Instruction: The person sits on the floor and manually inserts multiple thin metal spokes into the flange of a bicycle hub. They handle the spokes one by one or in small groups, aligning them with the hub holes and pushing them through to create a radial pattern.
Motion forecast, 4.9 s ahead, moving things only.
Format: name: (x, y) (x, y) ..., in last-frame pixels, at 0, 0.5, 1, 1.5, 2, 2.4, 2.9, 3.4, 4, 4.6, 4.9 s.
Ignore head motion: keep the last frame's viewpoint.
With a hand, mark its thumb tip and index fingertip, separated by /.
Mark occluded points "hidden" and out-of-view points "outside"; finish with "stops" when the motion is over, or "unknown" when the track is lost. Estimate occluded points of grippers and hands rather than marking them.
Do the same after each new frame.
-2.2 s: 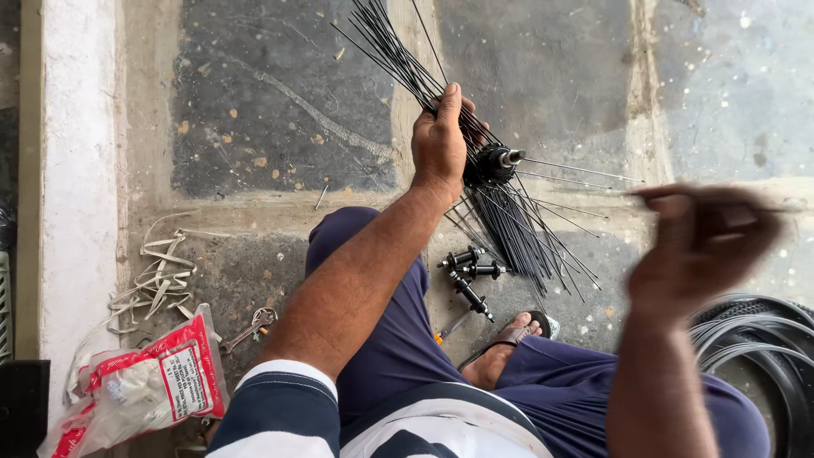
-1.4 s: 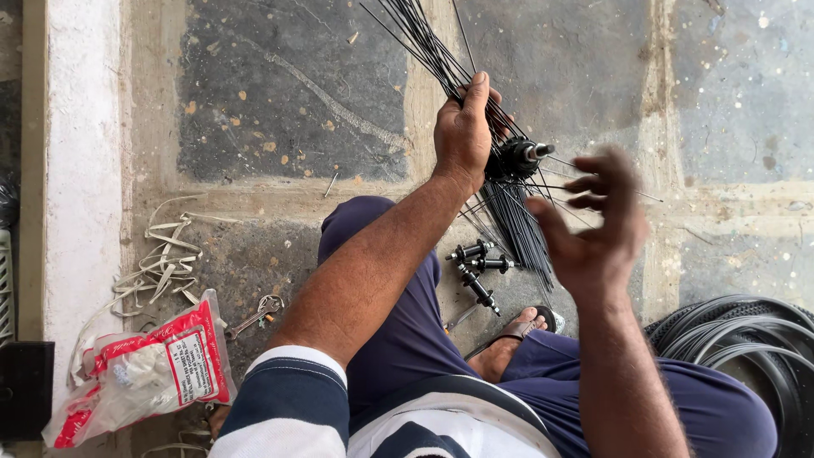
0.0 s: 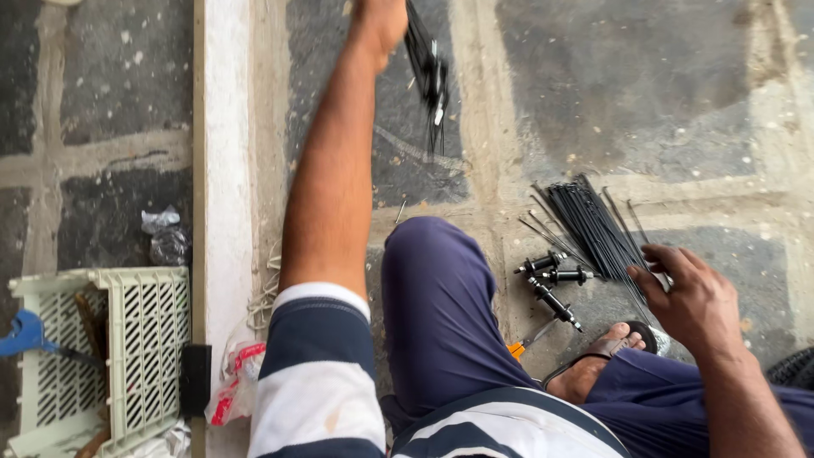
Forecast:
black hub laced with spokes: (435, 84) (349, 123) (341, 203) (340, 213) stops
black bicycle hub: (555, 304) (555, 304) (555, 304) (555, 304) (540, 277) (542, 292) (552, 213) (525, 170) (529, 166) stops
bunch of black spokes: hidden hidden hidden hidden hidden hidden hidden hidden (601, 221) (736, 183) (707, 210)
left hand: outside (275, 126)/(284, 114) (291, 235)/(294, 231) (306, 288)/(318, 290) (316, 223)/(318, 223) (549, 129)/(550, 115) (558, 150)/(531, 121) (543, 147)/(540, 148) (548, 139)/(544, 143) stops
right hand: (631, 274)/(646, 254) (627, 281)/(645, 263) (602, 279)/(619, 260) (633, 283)/(645, 273) (535, 254)/(523, 243) (548, 279)/(552, 293) (539, 223)/(544, 214) (617, 201)/(652, 188) (606, 236)/(608, 230) (711, 172)/(710, 168) (688, 195)/(682, 192)

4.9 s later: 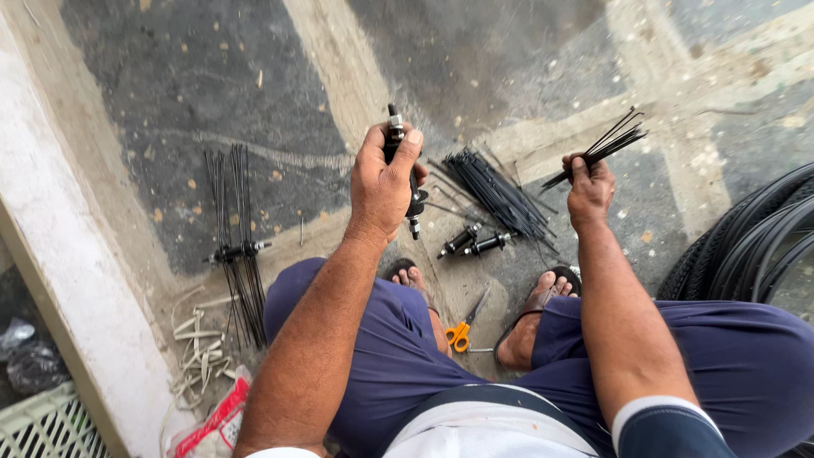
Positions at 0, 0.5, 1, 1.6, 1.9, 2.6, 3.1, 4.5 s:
black bicycle hub: (404, 172) (427, 157) (436, 207) (447, 219) (447, 214) (452, 213) (433, 205) (438, 206)
bunch of black spokes: (593, 154) (628, 161) (652, 227) (611, 181) (599, 172) (532, 179) (532, 196) (487, 212)
left hand: (417, 134)/(414, 135) (442, 141)/(457, 137) (448, 194)/(455, 170) (463, 212)/(471, 191) (467, 208)/(475, 188) (467, 206)/(474, 186) (440, 190)/(453, 170) (442, 189)/(457, 172)
right hand: (573, 143)/(567, 141) (589, 164)/(585, 159) (609, 225)/(602, 212) (580, 186)/(567, 170) (563, 179)/(556, 174) (514, 168)/(504, 170) (507, 203)/(502, 203) (465, 212)/(464, 203)

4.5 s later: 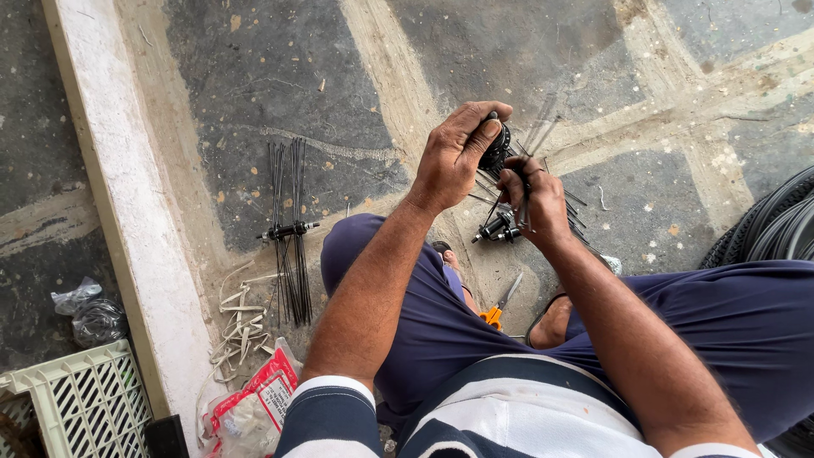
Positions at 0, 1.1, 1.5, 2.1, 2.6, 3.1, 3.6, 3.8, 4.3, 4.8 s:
black bicycle hub: (491, 141) (480, 149) (484, 148) (485, 149) (474, 151) (478, 153) (497, 152) (497, 154) (492, 150) (493, 147)
bunch of black spokes: (525, 174) (668, 218) (585, 138) (558, 140) outside outside outside (774, 238) (606, 187) (619, 146)
left hand: (496, 123)/(507, 113) (488, 131)/(501, 125) (491, 128)/(504, 124) (492, 128)/(505, 122) (476, 134)/(488, 122) (480, 133)/(491, 128) (501, 135)/(514, 128) (504, 135)/(519, 130) (501, 132)/(514, 129) (502, 130)/(514, 126)
right hand: (506, 174)/(504, 169) (640, 196)/(631, 195) (558, 131)/(552, 135) (533, 139)/(529, 140) (777, 245)/(750, 238) outside (810, 268)/(782, 273) (749, 229)/(724, 239) (588, 179)/(573, 182) (603, 137)/(586, 142)

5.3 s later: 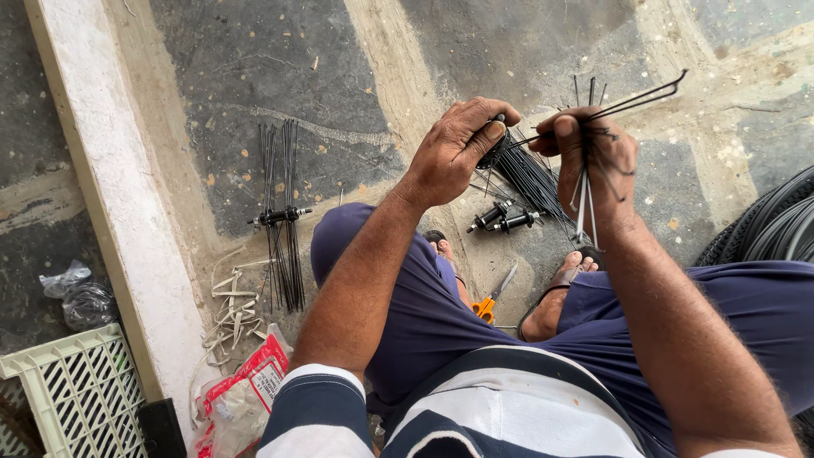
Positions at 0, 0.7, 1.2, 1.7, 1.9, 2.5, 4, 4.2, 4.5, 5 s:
bunch of black spokes: (586, 127) (610, 130) (566, 138) (633, 123) (658, 113) (616, 130) (598, 168) (638, 134) (624, 122) (592, 126)
left hand: (500, 123)/(513, 118) (498, 121)/(512, 115) (500, 120)/(515, 116) (498, 120)/(514, 114) (498, 121)/(514, 115) (501, 124)/(516, 118) (479, 116)/(492, 107) (487, 116)/(500, 109) (495, 116)/(507, 110) (494, 115)/(506, 108)
right hand: (560, 119)/(550, 123) (592, 118)/(571, 125) (542, 129)/(536, 134) (620, 101)/(597, 113) (642, 91)/(616, 102) (584, 95)/(573, 106) (579, 160)/(571, 140) (615, 133)/(600, 131) (605, 108)/(589, 117) (569, 113)/(562, 119)

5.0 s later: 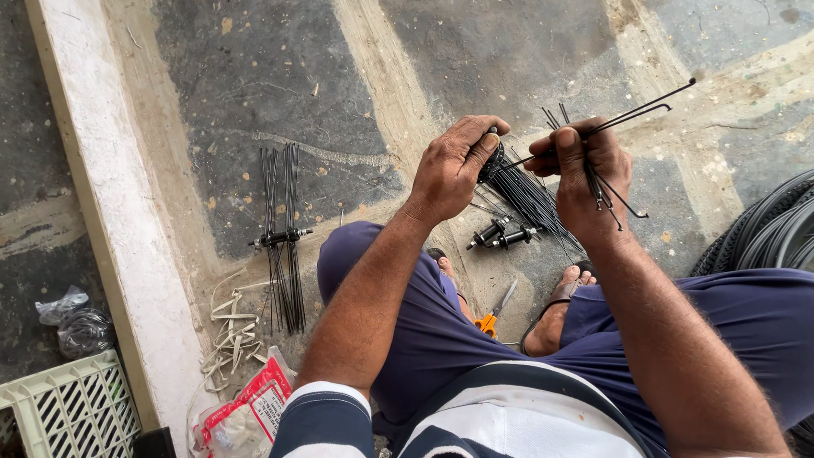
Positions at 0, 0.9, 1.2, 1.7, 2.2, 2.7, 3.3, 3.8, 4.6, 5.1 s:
bunch of black spokes: (586, 142) (573, 151) (566, 153) (582, 149) (608, 128) (579, 129) (611, 122) (598, 115) (654, 109) (639, 82)
right hand: (564, 131)/(558, 137) (553, 144)/(551, 127) (545, 146)/(543, 129) (569, 143)/(559, 145) (580, 130)/(578, 123) (550, 126)/(549, 126) (584, 120)/(580, 120) (576, 107)/(573, 109) (635, 117)/(614, 131) (620, 82)/(605, 94)

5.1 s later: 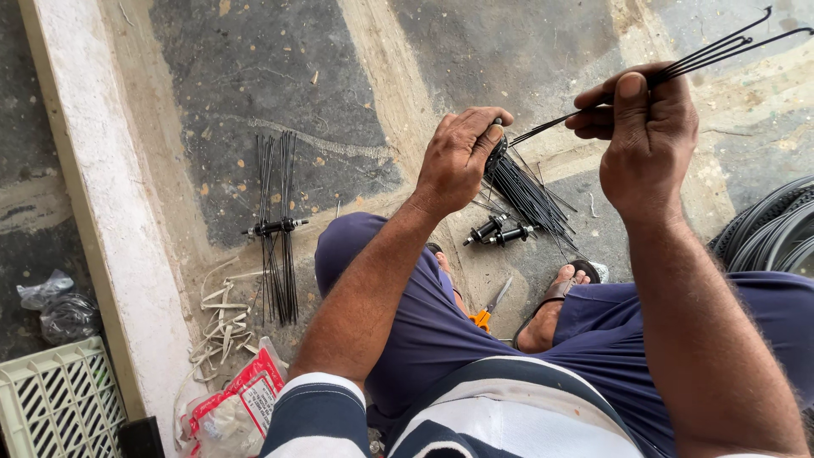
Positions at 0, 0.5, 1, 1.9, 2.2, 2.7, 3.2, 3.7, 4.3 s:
black bicycle hub: (492, 146) (496, 150) (496, 149) (497, 150) (498, 150) (495, 150) (489, 148) (488, 128) (490, 122)
bunch of black spokes: (651, 81) (591, 74) (617, 74) (610, 80) (543, 118) (597, 86) hidden hidden hidden
left hand: (498, 126)/(508, 121) (502, 133)/(512, 127) (500, 131)/(509, 124) (502, 132)/(511, 126) (499, 130)/(509, 121) (496, 130)/(508, 125) (489, 131)/(501, 121) (488, 117)/(497, 105) (491, 112)/(503, 101)
right hand: (632, 80)/(615, 92) (561, 74)/(560, 96) (613, 65)/(591, 85) (592, 78)/(581, 92) (536, 104)/(541, 104) (569, 89)/(555, 99) (547, 137)/(542, 117) (535, 190)/(553, 184) (538, 198)/(539, 193)

